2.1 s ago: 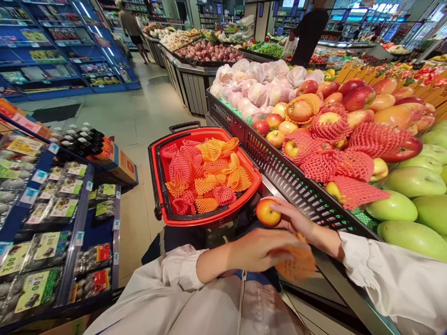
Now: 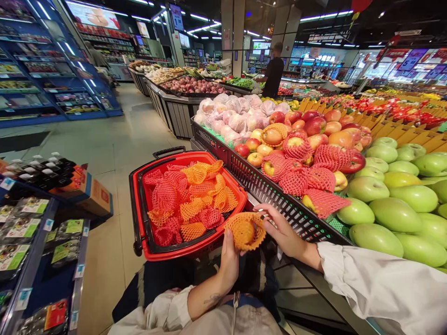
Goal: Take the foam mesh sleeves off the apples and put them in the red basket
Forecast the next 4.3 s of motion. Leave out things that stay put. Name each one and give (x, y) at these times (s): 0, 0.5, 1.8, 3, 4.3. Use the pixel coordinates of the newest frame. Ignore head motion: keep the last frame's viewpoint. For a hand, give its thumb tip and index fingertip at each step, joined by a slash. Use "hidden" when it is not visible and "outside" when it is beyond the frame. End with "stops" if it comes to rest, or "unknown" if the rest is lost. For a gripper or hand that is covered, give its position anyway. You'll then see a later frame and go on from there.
yellow-red apple: (243, 232) (244, 229) (253, 233) hidden hidden
orange foam mesh sleeve: (246, 232) (248, 230) (255, 233) hidden (342, 120)
yellowish apple: (255, 159) (255, 159) (255, 159) (255, 159) (249, 197)
left hand: (229, 227)/(240, 221) (234, 228)/(240, 219) (241, 228)/(239, 237) (180, 249)/(185, 244) (225, 219)/(216, 221)
right hand: (259, 223)/(253, 212) (256, 249)/(248, 220) (255, 247)/(250, 213) (327, 103)/(343, 95) (250, 210)/(249, 190)

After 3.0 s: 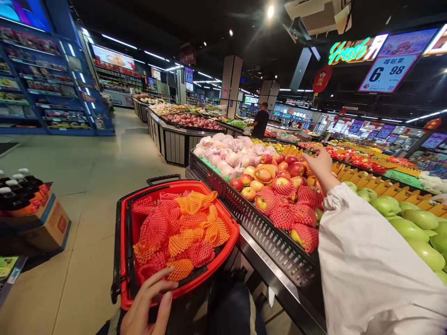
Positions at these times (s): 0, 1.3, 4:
yellowish apple: (248, 194) (248, 228) (240, 284)
left hand: (170, 290)/(177, 284) (217, 255)/(205, 257) (283, 162)/(282, 159)
right hand: (302, 156)/(313, 151) (246, 244)/(245, 223) (241, 285)/(238, 270)

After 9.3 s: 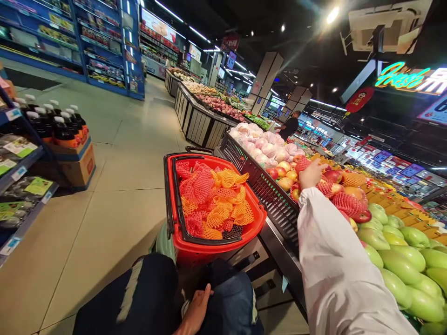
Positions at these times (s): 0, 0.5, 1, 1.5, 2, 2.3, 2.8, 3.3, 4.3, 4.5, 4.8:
yellowish apple: (309, 169) (298, 168) stops
red foam mesh sleeve: (308, 168) (298, 168) stops
small red apple: (272, 173) (278, 169) (284, 165) (221, 327) (213, 308) (214, 309) (211, 296) (207, 290) (210, 300) (211, 293) (210, 292)
orange foam mesh sleeve: hidden hidden hidden hidden hidden (223, 217) (236, 304) (216, 283) (214, 298) (214, 293) (212, 294)

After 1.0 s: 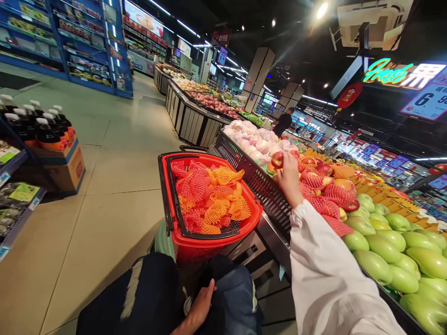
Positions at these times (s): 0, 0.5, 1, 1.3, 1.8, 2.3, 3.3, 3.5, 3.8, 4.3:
small red apple: (278, 160) (222, 315) (214, 299) (215, 300) (212, 288) (208, 283) (211, 292) (211, 286) (211, 284) (213, 290)
orange foam mesh sleeve: hidden hidden hidden (221, 213) (236, 293) (216, 275) (214, 290) stops
left hand: (212, 279)/(218, 292) (218, 282)/(226, 310) (213, 276)/(219, 302) (215, 278)/(220, 303) (208, 275)/(217, 288) (205, 273)/(215, 276) (216, 281)/(218, 276) (213, 280)/(215, 277) (207, 277)/(213, 280) (211, 282)/(216, 280)
right hand: (278, 169)/(281, 152) outside/(218, 300) (229, 222)/(226, 221) (223, 214)/(217, 216) (239, 284)/(243, 288) (214, 282)/(215, 280) (218, 302)/(217, 275) (212, 296)/(217, 276) (223, 278)/(221, 280) (223, 288)/(228, 286)

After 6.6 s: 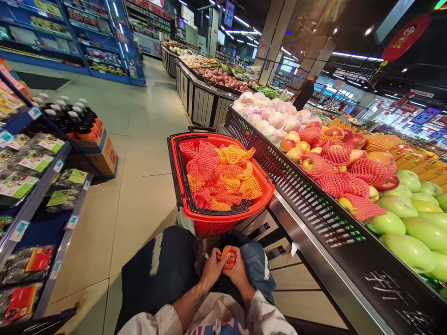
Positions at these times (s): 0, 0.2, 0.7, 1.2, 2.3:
left hand: (230, 254)/(221, 257) (228, 251)/(221, 259) (221, 253)/(216, 252) (224, 248)/(222, 248) (227, 251)/(222, 247)

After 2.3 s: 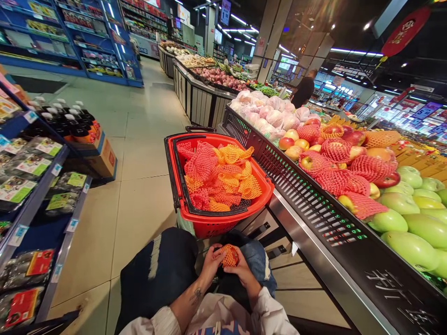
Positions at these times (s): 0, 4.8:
small red apple: (229, 256) (281, 132)
orange foam mesh sleeve: (229, 256) (281, 132)
right hand: (225, 272)/(230, 247) (284, 139)/(287, 125)

